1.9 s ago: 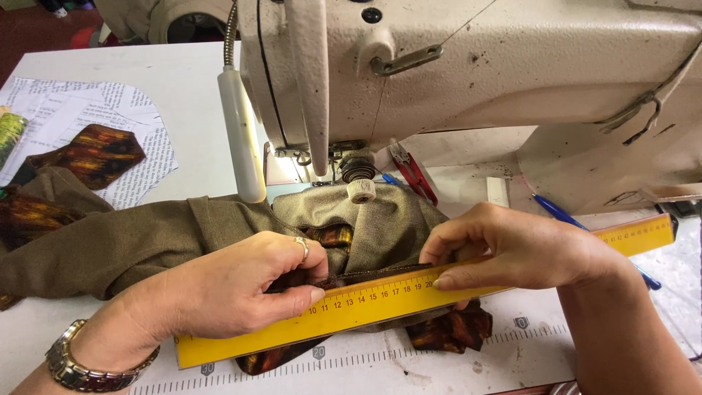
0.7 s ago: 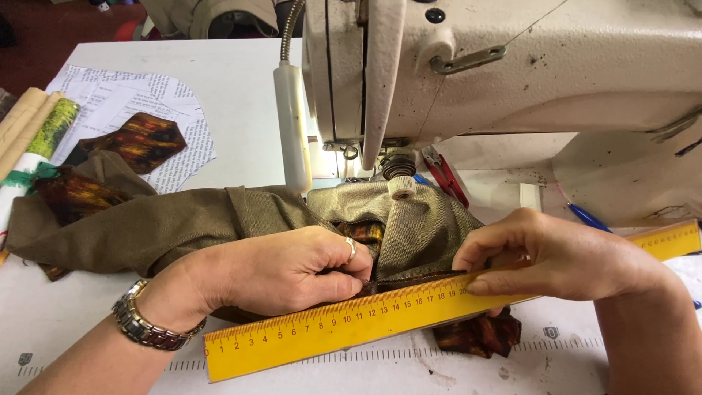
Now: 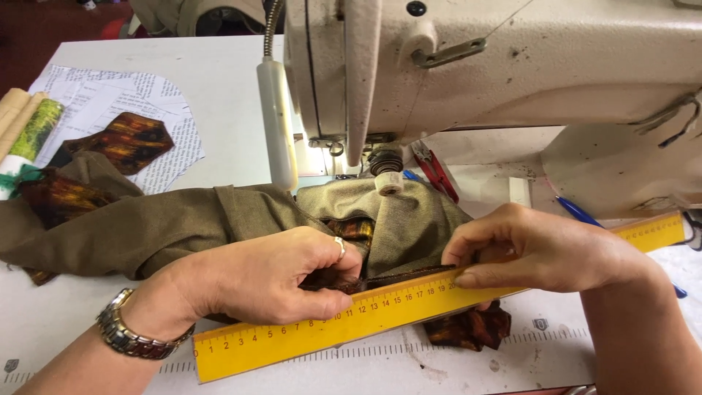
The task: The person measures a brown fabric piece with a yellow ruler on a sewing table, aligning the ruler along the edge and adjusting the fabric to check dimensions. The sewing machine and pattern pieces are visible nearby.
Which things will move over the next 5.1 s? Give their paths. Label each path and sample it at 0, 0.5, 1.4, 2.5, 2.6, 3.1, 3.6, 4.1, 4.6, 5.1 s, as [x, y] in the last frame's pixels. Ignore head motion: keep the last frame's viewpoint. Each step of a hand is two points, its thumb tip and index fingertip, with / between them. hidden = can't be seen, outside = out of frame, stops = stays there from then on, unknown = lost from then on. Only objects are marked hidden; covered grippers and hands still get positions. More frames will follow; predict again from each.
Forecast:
left hand: [348, 301]/[321, 295] [345, 301]/[325, 289] [353, 312]/[330, 296] stops

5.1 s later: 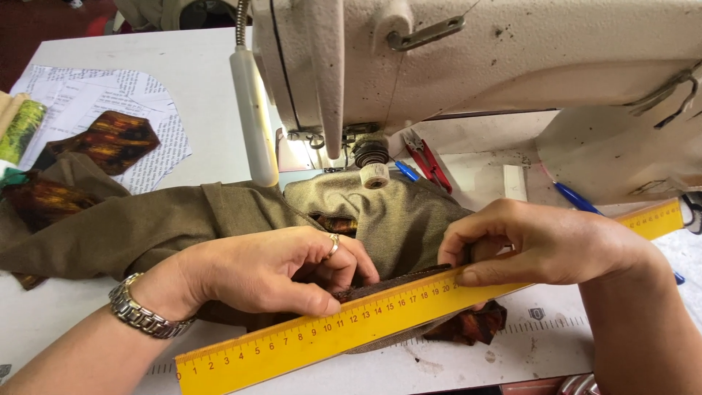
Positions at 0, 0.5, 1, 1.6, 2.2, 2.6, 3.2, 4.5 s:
left hand: [338, 309]/[316, 300] [334, 289]/[313, 302] stops

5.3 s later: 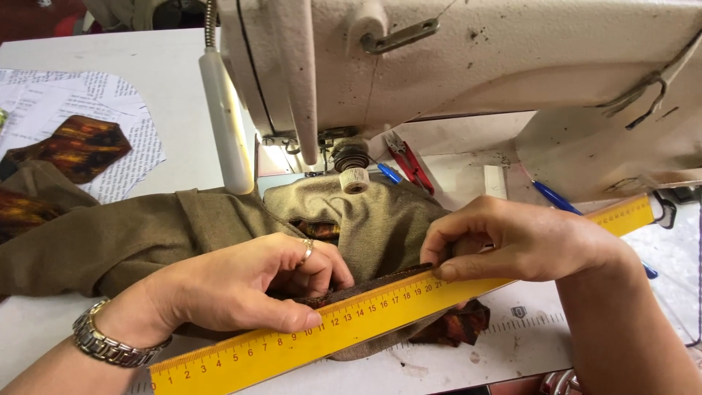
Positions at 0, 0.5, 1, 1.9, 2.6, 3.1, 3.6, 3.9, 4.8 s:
left hand: [323, 324]/[299, 307] [315, 314]/[294, 297] stops
right hand: [438, 276]/[435, 278] [436, 263]/[431, 271] [431, 271]/[434, 276] [431, 259]/[435, 273] [433, 257]/[445, 274] [432, 254]/[446, 276] [431, 254]/[459, 275] [431, 255]/[456, 276] [433, 252]/[451, 276]

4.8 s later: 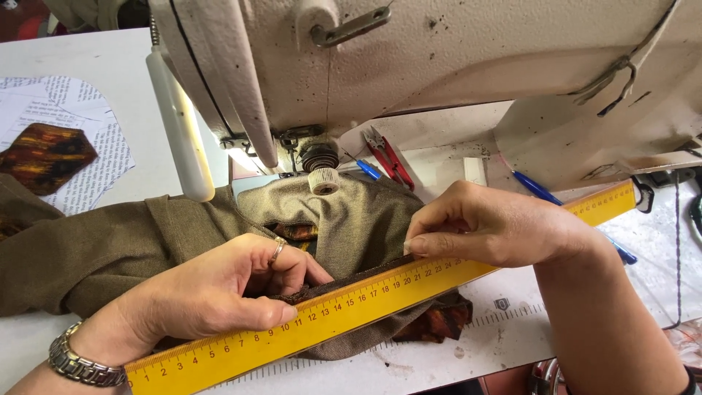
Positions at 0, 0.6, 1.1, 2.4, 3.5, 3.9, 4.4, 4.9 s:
right hand: [410, 250]/[429, 273] [409, 252]/[424, 272] [409, 251]/[427, 271] [406, 257]/[418, 270] [404, 261]/[416, 270] [407, 257]/[419, 269] [407, 249]/[433, 267] [406, 249]/[447, 261]

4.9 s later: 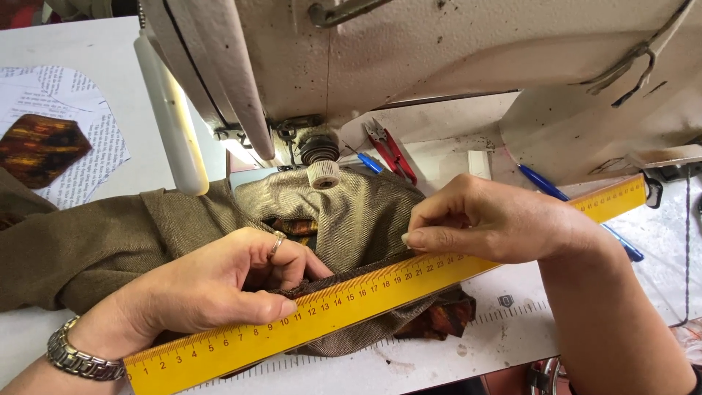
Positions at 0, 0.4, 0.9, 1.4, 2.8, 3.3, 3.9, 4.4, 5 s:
right hand: [409, 244]/[451, 258] [408, 245]/[448, 261] [408, 248]/[441, 266] [406, 249]/[442, 265] [408, 250]/[433, 264] [409, 253]/[430, 268] [417, 271]/[428, 274] [411, 262]/[421, 266] [405, 263]/[398, 260]

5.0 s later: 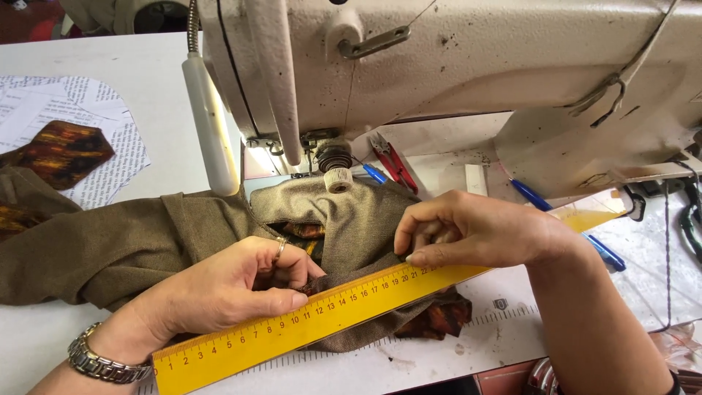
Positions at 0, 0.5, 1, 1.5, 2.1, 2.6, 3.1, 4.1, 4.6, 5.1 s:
yellow ruler: [401, 289] [403, 292] [403, 292] [406, 293] [410, 301] [410, 311] [413, 308] [409, 295] [428, 278] [424, 274]
brown fabric garment: [235, 230] [236, 231] [237, 230] [233, 234] [231, 235] [223, 243] [224, 238] [232, 236] [224, 241] [224, 240]
left hand: [309, 301]/[282, 301] [310, 305]/[289, 307] [310, 302]/[288, 302] [310, 298]/[291, 302] [306, 304]/[305, 306] [282, 308]/[280, 308] [298, 318]/[287, 315] [293, 331]/[302, 308] [308, 321]/[320, 302] [304, 317]/[314, 298]
right hand: [408, 263]/[400, 262] [390, 260]/[402, 267] [409, 258]/[420, 271] [422, 284]/[423, 274] [423, 290]/[434, 282] [427, 295]/[433, 295] [429, 294]/[436, 293] [428, 278]/[424, 274] [325, 306]/[314, 290] [327, 300]/[331, 297]

